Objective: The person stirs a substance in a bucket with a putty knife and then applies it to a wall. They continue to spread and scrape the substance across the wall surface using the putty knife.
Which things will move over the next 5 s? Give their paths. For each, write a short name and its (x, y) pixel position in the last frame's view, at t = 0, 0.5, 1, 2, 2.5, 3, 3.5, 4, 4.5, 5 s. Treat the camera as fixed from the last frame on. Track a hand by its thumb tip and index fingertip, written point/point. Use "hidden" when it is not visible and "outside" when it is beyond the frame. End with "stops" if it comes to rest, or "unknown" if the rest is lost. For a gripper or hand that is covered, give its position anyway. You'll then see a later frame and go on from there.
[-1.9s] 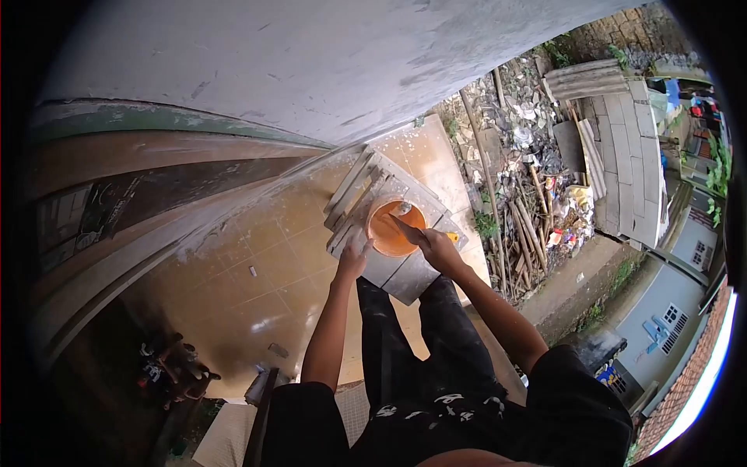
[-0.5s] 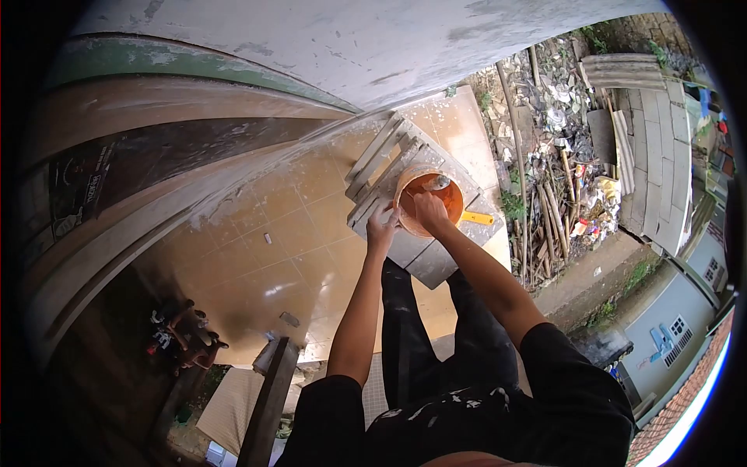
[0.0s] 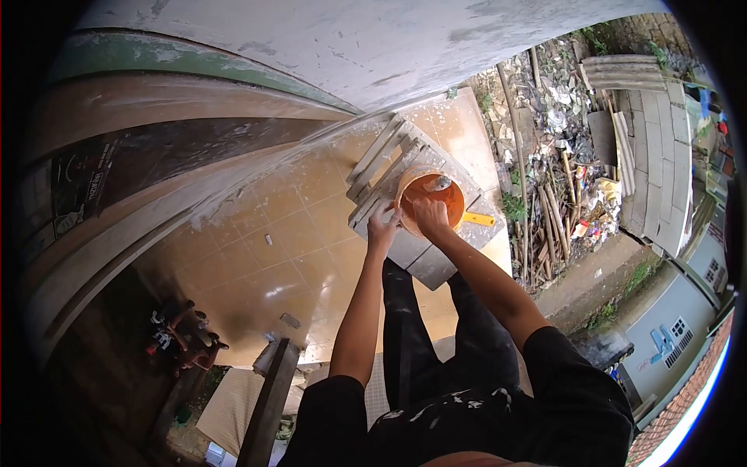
wide reddish-brown putty knife: (413, 203) (417, 197) (419, 198) (423, 197) (419, 196) (429, 192) (418, 195) (419, 191) stops
left hand: (399, 207)/(396, 203) (400, 209)/(396, 203) (405, 203)/(396, 192) stops
right hand: (418, 208)/(420, 211) (424, 210)/(426, 213) (429, 207)/(429, 209) (437, 202)/(440, 186) (426, 203)/(433, 202) (438, 201)/(444, 195) (430, 206)/(435, 203) (428, 202)/(435, 198) (429, 195)/(434, 193) (435, 194)/(437, 190)

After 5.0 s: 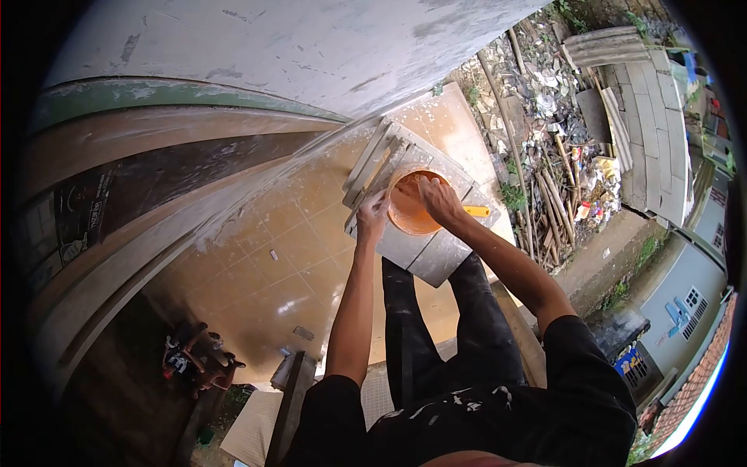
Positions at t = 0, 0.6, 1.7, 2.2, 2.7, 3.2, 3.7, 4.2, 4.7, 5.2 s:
wide reddish-brown putty knife: (411, 186) (415, 187) (416, 197) (416, 196) (411, 201) (410, 199) (453, 222) (645, 181) hidden hidden
left hand: (387, 200)/(386, 190) (388, 199)/(387, 190) (388, 199)/(386, 190) (388, 198)/(387, 190) (388, 198)/(386, 191) (389, 198)/(387, 191) (331, 224)/(341, 228) (201, 304)/(203, 290) unknown
right hand: (423, 190)/(425, 186) (427, 191)/(434, 192) (426, 211)/(428, 213) (424, 210)/(427, 203) (420, 201)/(422, 196) (423, 207)/(425, 207) (479, 225)/(473, 228) (667, 205)/(656, 245) unknown

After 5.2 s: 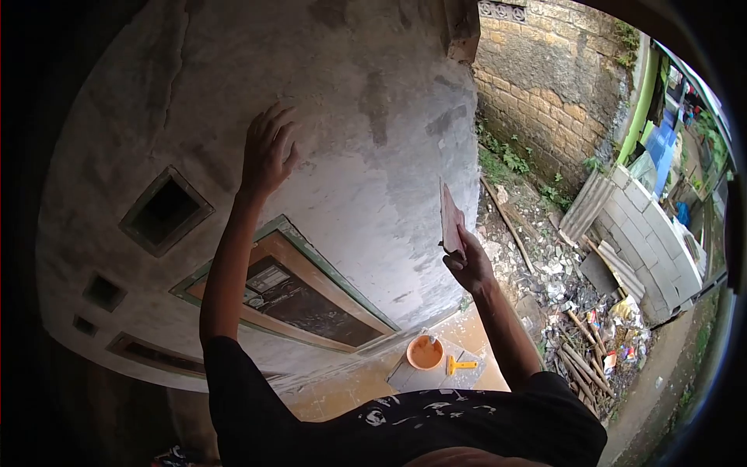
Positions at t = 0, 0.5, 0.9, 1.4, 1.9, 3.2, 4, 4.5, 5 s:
wide reddish-brown putty knife: (451, 219) (437, 94) outside outside outside (351, 101) (286, 128) (367, 171) (394, 206)
left hand: (293, 141)/(296, 123) (296, 127)/(303, 96) (297, 129)/(303, 98) (298, 130)/(303, 100) (300, 131)/(302, 100) (247, 130)/(234, 95) (220, 133)/(208, 104) (225, 161)/(225, 135) (259, 167)/(268, 143)
right hand: (460, 225)/(450, 229) (459, 105)/(453, 110) (414, 8)/(406, 5) outside outside (364, 108)/(367, 105) (300, 129)/(305, 129) (382, 173)/(385, 174) (407, 214)/(412, 215)

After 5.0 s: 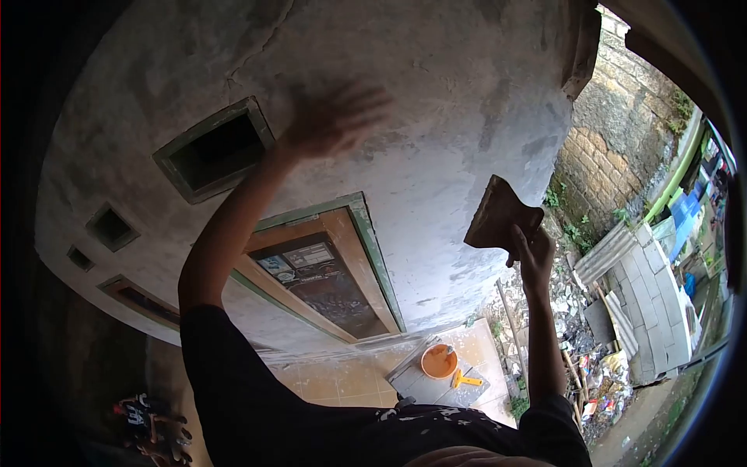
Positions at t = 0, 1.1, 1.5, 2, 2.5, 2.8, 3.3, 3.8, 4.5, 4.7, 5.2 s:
wide reddish-brown putty knife: (501, 217) (413, 111) (414, 110) (444, 63) (470, 101) (472, 87) (535, 26) (530, 87) (542, 38) outside outside
left hand: (366, 132)/(389, 110) (287, 123)/(270, 112) (286, 115)/(278, 105) (288, 116)/(280, 109) (283, 115)/(272, 105) (281, 115)/(270, 106) (282, 116)/(271, 108) (277, 115)/(264, 106) (283, 114)/(274, 106) (285, 114)/(275, 107) (286, 116)/(280, 109)
right hand: (515, 229)/(514, 230) (423, 137)/(406, 117) (438, 118)/(428, 109) (452, 55)/(443, 40) (478, 96)/(474, 83) (479, 79)/(481, 67) (536, 35)/(538, 24) (539, 108)/(534, 92) (558, 46)/(554, 43) outside outside

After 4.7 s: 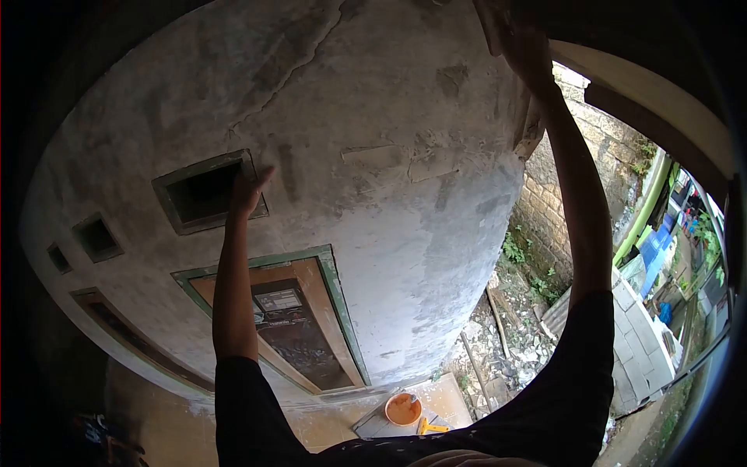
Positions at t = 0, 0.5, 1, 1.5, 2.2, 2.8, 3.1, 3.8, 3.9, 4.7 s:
wide reddish-brown putty knife: (490, 26) (440, 10) (405, 20) (390, 64) (387, 5) (405, 1) (394, 24) (363, 124) (367, 138) (343, 183)
right hand: (499, 28)/(498, 20) (459, 22)/(449, 12) (427, 32)/(404, 23) (411, 74)/(397, 67) (411, 14)/(392, 5) outside (421, 30)/(408, 20) (389, 126)/(366, 119) (385, 139)/(365, 131) (354, 193)/(346, 185)

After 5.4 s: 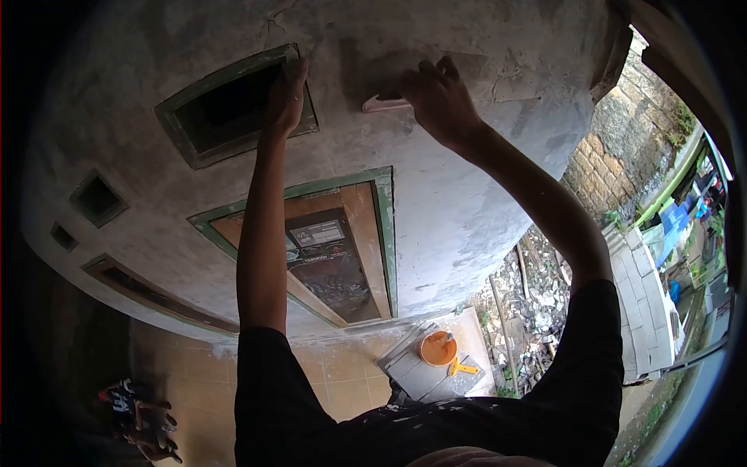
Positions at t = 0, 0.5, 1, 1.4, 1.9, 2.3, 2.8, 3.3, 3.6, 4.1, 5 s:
wide reddish-brown putty knife: (388, 102) (389, 142) (383, 51) (450, 89) (457, 135) (471, 31) (514, 94) (504, 132) (535, 50) (511, 150) (541, 113)
left hand: (305, 59)/(302, 57) (306, 61)/(303, 60) (305, 61)/(301, 61) (303, 61)/(299, 59) (301, 61)/(291, 62) (301, 63)/(291, 61) (302, 62)/(291, 65) (365, 100)/(342, 67) (369, 101)/(345, 65) stops
right hand: (411, 88)/(400, 92) (399, 161)/(393, 150) (405, 68)/(390, 52) (459, 104)/(452, 88) (468, 149)/(464, 138) (492, 40)/(477, 30) (526, 108)/(522, 95) (511, 148)/(508, 128) (548, 58)/(535, 50) (522, 162)/(516, 149) (553, 117)/(544, 118)

